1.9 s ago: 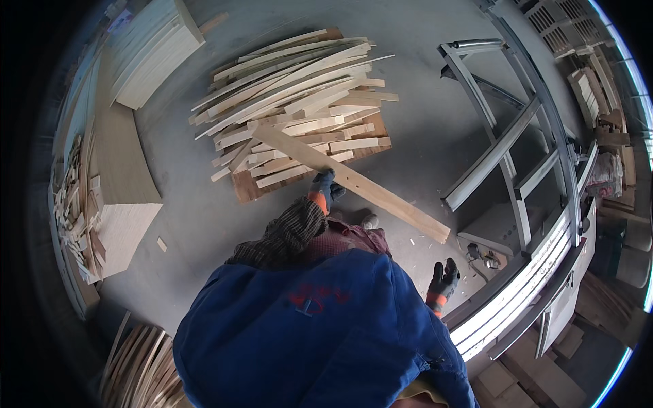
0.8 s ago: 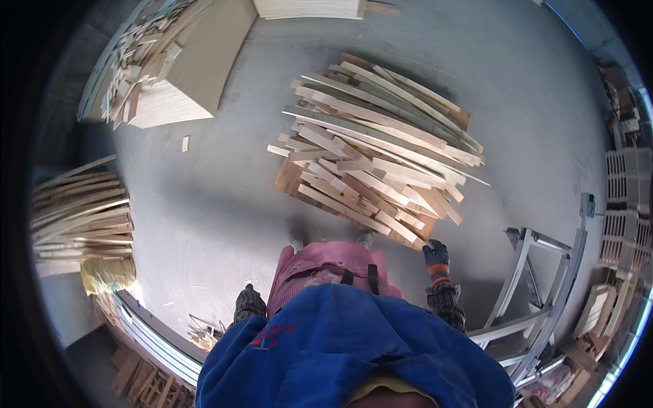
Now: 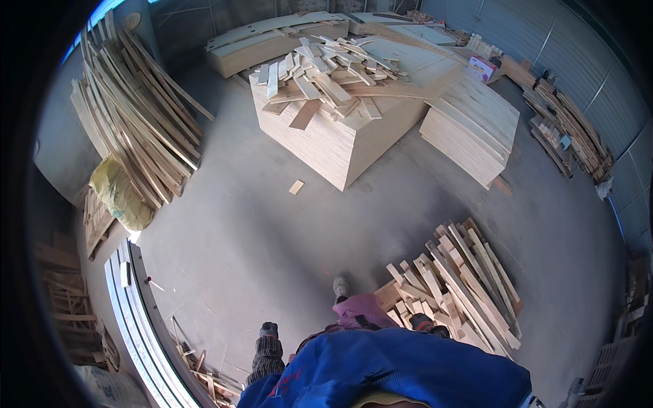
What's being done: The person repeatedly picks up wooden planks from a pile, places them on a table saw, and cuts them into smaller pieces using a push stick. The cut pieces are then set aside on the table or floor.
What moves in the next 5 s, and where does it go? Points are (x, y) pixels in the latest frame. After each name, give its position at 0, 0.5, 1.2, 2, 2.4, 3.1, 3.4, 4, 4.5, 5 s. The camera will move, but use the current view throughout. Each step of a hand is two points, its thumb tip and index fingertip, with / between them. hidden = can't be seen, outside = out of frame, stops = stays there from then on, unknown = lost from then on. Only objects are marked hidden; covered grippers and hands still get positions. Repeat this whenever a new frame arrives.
bundle of wooden planks: (324, 69) (324, 69) (324, 69) (319, 59) (318, 66) (312, 76) (306, 77) (307, 69) (314, 85) (283, 175)
short pale wooden board: hidden hidden hidden hidden hidden (320, 66) (314, 67) (313, 55) (307, 75) (248, 179)
short brown wooden board: hidden hidden hidden (318, 53) (317, 58) (306, 64) (296, 66) (295, 64) (290, 66) (261, 157)
left hand: (273, 323)/(273, 325) (271, 300)/(269, 302) (215, 162)/(214, 162) (294, 65)/(296, 70) (313, 66)/(317, 74) (308, 69)/(312, 75) (301, 69)/(307, 76) (295, 73)/(301, 76) (275, 82)/(284, 86) (237, 169)/(249, 179)
right hand: (411, 322)/(409, 321) (354, 162)/(357, 158) (315, 67)/(324, 60) (324, 58)/(338, 56) (322, 58)/(334, 63) (330, 62)/(340, 65) (316, 68)/(327, 76) (304, 62)/(312, 68) (283, 93)/(287, 96) (223, 177)/(233, 186)

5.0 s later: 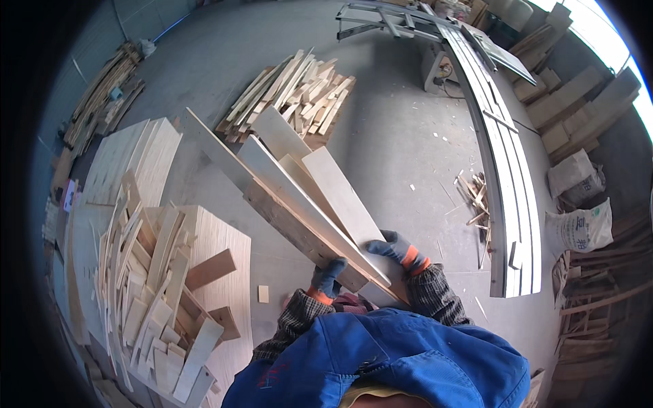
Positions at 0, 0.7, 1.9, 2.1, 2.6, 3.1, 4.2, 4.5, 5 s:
bundle of wooden planks: (301, 209) (419, 110) (425, 31) (420, 23) (404, 13) (393, 15) (430, 15) stops
short pale wooden board: (345, 199) (443, 135) (441, 46) (434, 35) (411, 21) (394, 18) (422, 19) (430, 21) (444, 31)
short brown wooden board: (304, 235) (407, 134) (425, 40) (419, 32) (405, 19) (389, 28) (399, 19) (399, 19) hidden
left hand: (342, 261)/(338, 247) (409, 171)/(413, 170) (434, 54)/(433, 57) (429, 46)/(428, 48) (415, 24)/(410, 29) (396, 33)/(394, 36) (409, 26)/(409, 30) (431, 25)/(431, 28) (444, 34)/(443, 37)
right hand: (371, 247)/(365, 237) (442, 159)/(439, 162) (445, 55)/(443, 60) (439, 43)/(437, 48) (420, 28)/(418, 31) (405, 22)/(402, 22) (436, 24)/(435, 26) (439, 27)/(438, 29) (482, 89)/(488, 93)

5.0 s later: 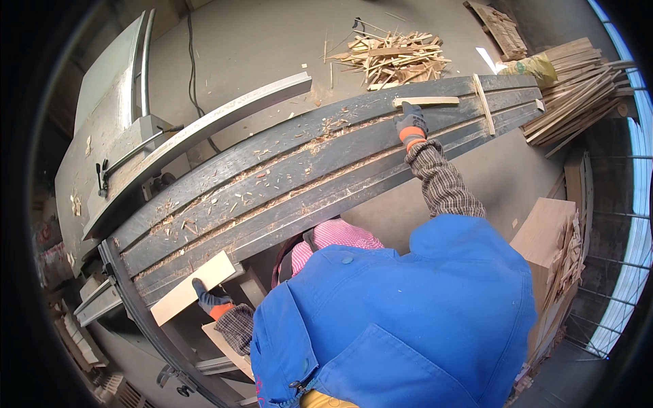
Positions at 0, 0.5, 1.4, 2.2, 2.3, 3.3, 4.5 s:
short pale wooden board: (192, 289) (183, 232) (146, 213) hidden hidden hidden (152, 189)
flat wooden push stick: (426, 101) (396, 99) (223, 214) (245, 205) stops
thin wooden push stick: (484, 104) (484, 104) (484, 104) (482, 90) (479, 91) (482, 102) (201, 169)
left hand: (193, 282)/(198, 277) (181, 224)/(185, 228) (150, 203)/(144, 222) (186, 237)/(178, 240) (186, 240)/(177, 243) (161, 266)/(156, 270) (151, 198)/(140, 209)
right hand: (395, 117)/(405, 103) (401, 100)/(400, 94) (220, 219)/(215, 210) (466, 106)/(480, 103) (472, 108)/(486, 107) (484, 125)/(499, 125) (237, 167)/(238, 156)

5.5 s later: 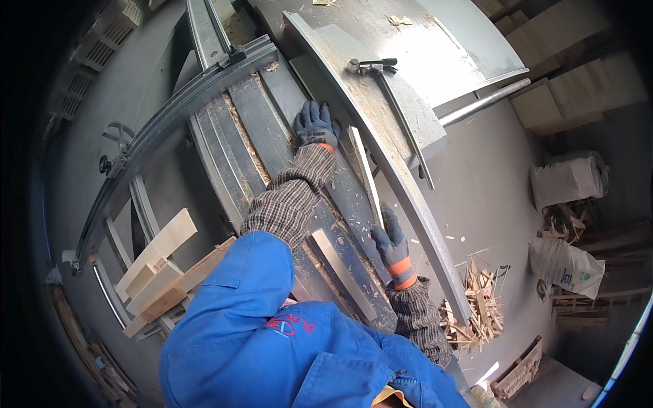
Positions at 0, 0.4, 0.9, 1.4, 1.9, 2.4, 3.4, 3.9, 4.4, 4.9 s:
short pale wooden board: (324, 104) (330, 108) (320, 87) (318, 79) (317, 76) (312, 75) (317, 80) (301, 68) (305, 69) (304, 74)
flat wooden push stick: (344, 273) (344, 273) (344, 273) (344, 273) (344, 273) (345, 269) (264, 116) (260, 104) (275, 121) (241, 106)
thin wooden push stick: (367, 181) (378, 206) (365, 179) (354, 165) (348, 154) (348, 149) (350, 153) (333, 137) stops
left hand: (335, 122)/(322, 103) (328, 116)/(320, 98) (325, 109)/(317, 90) (324, 115)/(325, 96) (325, 122)/(330, 108) (323, 254)/(341, 237) (252, 136)/(253, 125) (255, 125)/(253, 115) (262, 144)/(263, 134) (237, 125)/(237, 119)
right hand: (375, 228)/(383, 206) (387, 248)/(390, 229) (378, 218)/(378, 202) (360, 198)/(364, 183) (353, 181)/(360, 165) (355, 172)/(359, 160) (362, 178)/(365, 164) (344, 164)/(348, 151) stops

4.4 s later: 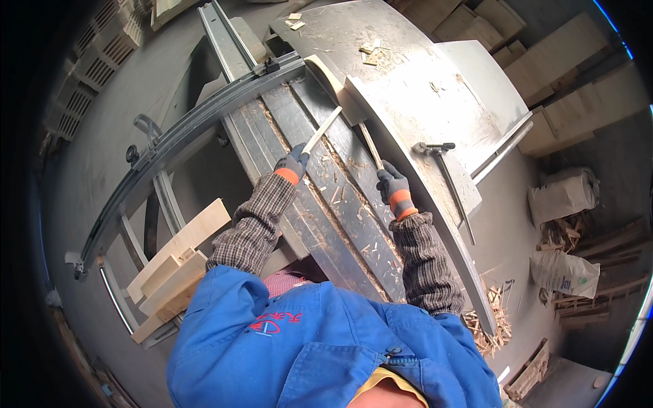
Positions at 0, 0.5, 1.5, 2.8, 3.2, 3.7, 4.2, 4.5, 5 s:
flat wooden push stick: (319, 134) (285, 117) (291, 93) (265, 119) (277, 104) (266, 116) (264, 119) stops
thin wooden push stick: (372, 151) (375, 154) (377, 158) (377, 155) (378, 156) (387, 138) (354, 42) (301, 49) (302, 27)
left hand: (304, 154)/(304, 145) (278, 135)/(276, 129) (283, 107)/(279, 101) (254, 137)/(249, 122) (282, 101)/(275, 90) (260, 132)/(253, 118) stops
right hand: (380, 172)/(381, 162) (382, 175)/(384, 164) (387, 182)/(389, 172) (390, 179)/(390, 170) (393, 179)/(392, 172) (407, 166)/(406, 155) (362, 67)/(371, 67) (309, 67)/(325, 60) (310, 48)/(324, 39)

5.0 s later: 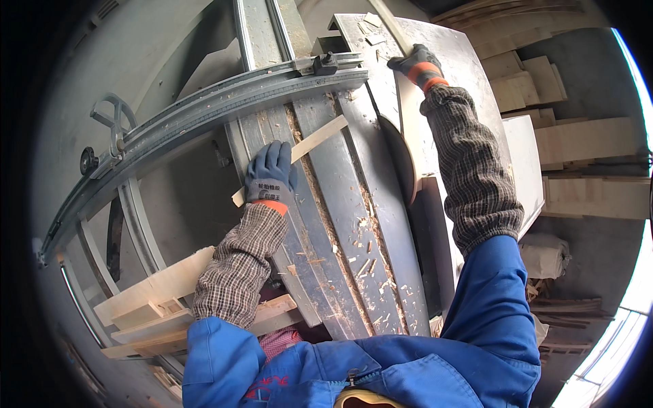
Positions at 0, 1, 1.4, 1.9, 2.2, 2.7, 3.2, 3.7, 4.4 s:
short pale wooden board: (411, 128) (303, 377) outside outside hidden hidden hidden hidden hidden
short brown wooden board: (168, 342) (168, 342) (168, 342) (168, 342) (168, 342) (168, 342) (165, 339) (163, 325) (388, 306)
thin wooden push stick: (392, 24) (423, 394) outside outside outside outside (404, 387) (410, 383) (435, 367)
left hand: (293, 167)/(288, 144) (301, 390)/(283, 383) outside outside (208, 407)/(215, 407) (180, 402)/(174, 400) (187, 347)/(164, 336) (175, 330)/(158, 317) (389, 292)/(379, 280)
right hand: (392, 61)/(411, 55) (387, 378)/(375, 370) (297, 405)/(300, 403) outside outside outside (384, 399)/(386, 397) (386, 398)/(385, 395) (409, 385)/(410, 382)

